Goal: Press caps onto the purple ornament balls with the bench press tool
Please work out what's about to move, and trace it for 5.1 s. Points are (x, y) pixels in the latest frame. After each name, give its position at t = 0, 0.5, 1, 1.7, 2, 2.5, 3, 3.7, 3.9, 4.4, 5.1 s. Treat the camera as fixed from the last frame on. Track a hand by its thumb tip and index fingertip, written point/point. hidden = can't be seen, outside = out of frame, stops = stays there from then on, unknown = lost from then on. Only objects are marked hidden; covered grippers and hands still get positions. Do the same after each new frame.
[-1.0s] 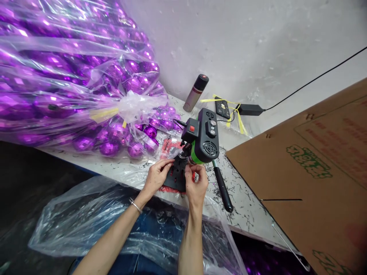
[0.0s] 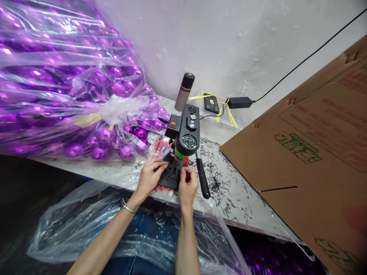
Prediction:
purple ornament ball: (141, 134) (141, 134) (141, 134) (141, 134) (141, 134) (141, 134) (141, 134) (136, 136) (127, 144) (139, 188) (147, 176)
left hand: (168, 163)/(169, 165) (154, 148)/(157, 147) (138, 150)/(140, 146) (131, 147)/(137, 144) (153, 132)/(158, 128) (169, 131)/(173, 125) (135, 136)/(138, 138) (140, 142)/(138, 129) (123, 141)/(130, 135) (137, 186)/(145, 177) (144, 176)/(148, 170)
right hand: (184, 171)/(182, 170) (189, 173)/(193, 166) (191, 174)/(188, 170) (188, 173)/(184, 172) (232, 165)/(222, 161) (206, 176)/(200, 172) (204, 185)/(197, 181) (196, 198)/(190, 194) (191, 202)/(184, 197) (155, 219)/(152, 206) (153, 209)/(150, 193)

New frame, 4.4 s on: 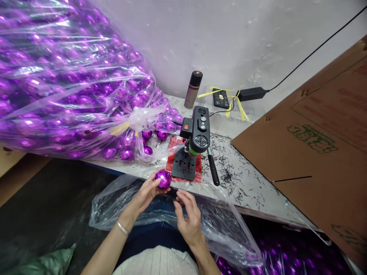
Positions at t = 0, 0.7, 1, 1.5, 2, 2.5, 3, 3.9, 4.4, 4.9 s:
black press lever handle: (213, 170) (213, 170) (213, 170) (213, 170) (213, 170) (213, 170) (213, 170) (208, 176) (204, 178) (203, 178)
purple ornament ball: (163, 180) (168, 170) (176, 162) (184, 160) (179, 160) (182, 157) (187, 160) stops
left hand: (161, 179)/(165, 172) (165, 171)/(167, 166) (178, 165)/(171, 156) (184, 166)/(178, 153) (179, 166)/(173, 153) (182, 164)/(177, 151) (186, 167)/(183, 154) (189, 168)/(186, 154) (189, 167)/(187, 154) unknown
right hand: (178, 204)/(175, 193) (174, 196)/(171, 184) (178, 201)/(172, 193) (186, 203)/(180, 196) (195, 197)/(191, 190) (194, 199)/(189, 192) (197, 200)/(192, 192) (202, 173)/(196, 174) (202, 177)/(194, 179) (201, 178)/(194, 180)

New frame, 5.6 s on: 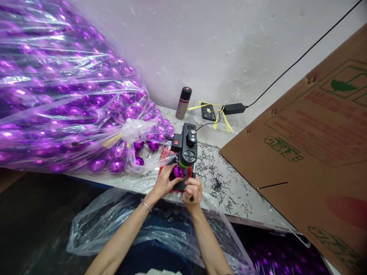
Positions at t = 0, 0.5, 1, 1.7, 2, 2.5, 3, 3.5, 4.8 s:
black press lever handle: (192, 189) (190, 187) (197, 187) (204, 186) (203, 189) (203, 184) (201, 187) (200, 188) (200, 190)
purple ornament ball: (179, 172) (178, 170) (179, 170) (168, 211) hidden hidden hidden hidden hidden
purple ornament ball: (154, 144) (154, 144) (154, 144) (154, 144) (154, 144) (154, 144) (152, 145) (153, 149) (175, 170)
left hand: (181, 177)/(178, 164) (181, 176)/(178, 164) (181, 176)/(178, 163) (167, 219)/(172, 204) (161, 213)/(169, 207) (164, 255)/(165, 262) (152, 146)/(151, 143) (151, 145)/(153, 145) (177, 177)/(173, 163)
right hand: (189, 190)/(184, 190) (188, 189)/(182, 189) (192, 185)/(187, 189) (198, 178)/(191, 187) (197, 179)/(191, 188) (195, 179)/(189, 185) stops

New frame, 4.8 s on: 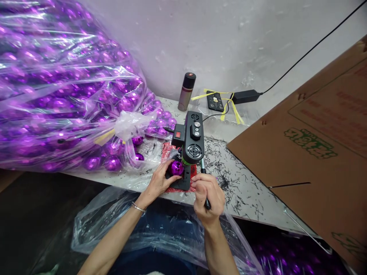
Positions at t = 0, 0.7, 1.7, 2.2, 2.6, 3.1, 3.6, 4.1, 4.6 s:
black press lever handle: (205, 193) (215, 188) (199, 192) (214, 189) (207, 192) stops
purple ornament ball: (177, 169) (182, 170) (180, 170) (175, 175) (161, 202) hidden hidden hidden hidden
purple ornament ball: (139, 157) (139, 157) (139, 157) (139, 157) (139, 157) (140, 157) (144, 154) (159, 164) (162, 166)
left hand: (179, 175)/(176, 160) (183, 177)/(182, 160) (183, 178)/(181, 161) (181, 182)/(178, 165) (142, 158)/(145, 155) (143, 162)/(145, 149) (148, 159)/(144, 146) (155, 162)/(158, 160) (163, 164)/(163, 165)
right hand: (199, 184)/(191, 188) (207, 174)/(198, 181) (197, 191)/(189, 192) (208, 176)/(200, 188) (205, 180)/(195, 191) (203, 183)/(194, 192) stops

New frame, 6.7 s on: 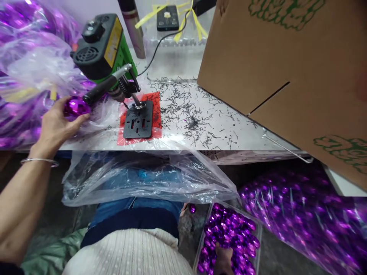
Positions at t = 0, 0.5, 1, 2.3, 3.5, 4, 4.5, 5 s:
black press lever handle: (100, 89) (100, 89) (100, 89) (100, 89) (124, 120) (132, 124) (116, 93) (118, 109)
purple ornament ball: (77, 108) (100, 120) (125, 117) (127, 114) (121, 112) (118, 111) (109, 114) (73, 163)
left hand: (90, 115)/(72, 98) (96, 117)/(104, 117) (137, 123)/(130, 113) (145, 126)/(139, 111) (145, 129)/(140, 113) (145, 129)/(140, 112) (145, 132)/(138, 114) (118, 102)/(115, 92)

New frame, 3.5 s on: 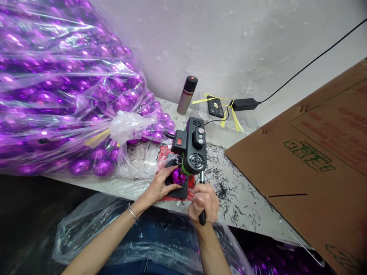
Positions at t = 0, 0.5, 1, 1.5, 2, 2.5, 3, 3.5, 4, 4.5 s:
black press lever handle: (202, 206) (201, 206) (221, 200) (210, 206) (209, 207) (217, 205) (215, 207) (207, 207) (201, 206) (197, 205)
purple ornament ball: (179, 177) (179, 178) (176, 183) (148, 248) hidden hidden hidden hidden hidden hidden
purple ornament ball: hidden hidden hidden (156, 140) (154, 145) (164, 173) (178, 176) stops
left hand: (181, 186)/(179, 167) (181, 185)/(179, 167) (179, 188)/(178, 168) (158, 147)/(157, 137) (159, 146)/(156, 138) (164, 171)/(164, 160) (181, 183)/(177, 166) stops
right hand: (200, 198)/(191, 202) (199, 199)/(190, 201) (213, 183)/(203, 199) (206, 188)/(197, 202) (204, 189)/(196, 202) (210, 184)/(202, 200) (208, 186)/(198, 198) (201, 192)/(193, 200) (199, 197)/(189, 199) (196, 197)/(188, 199)

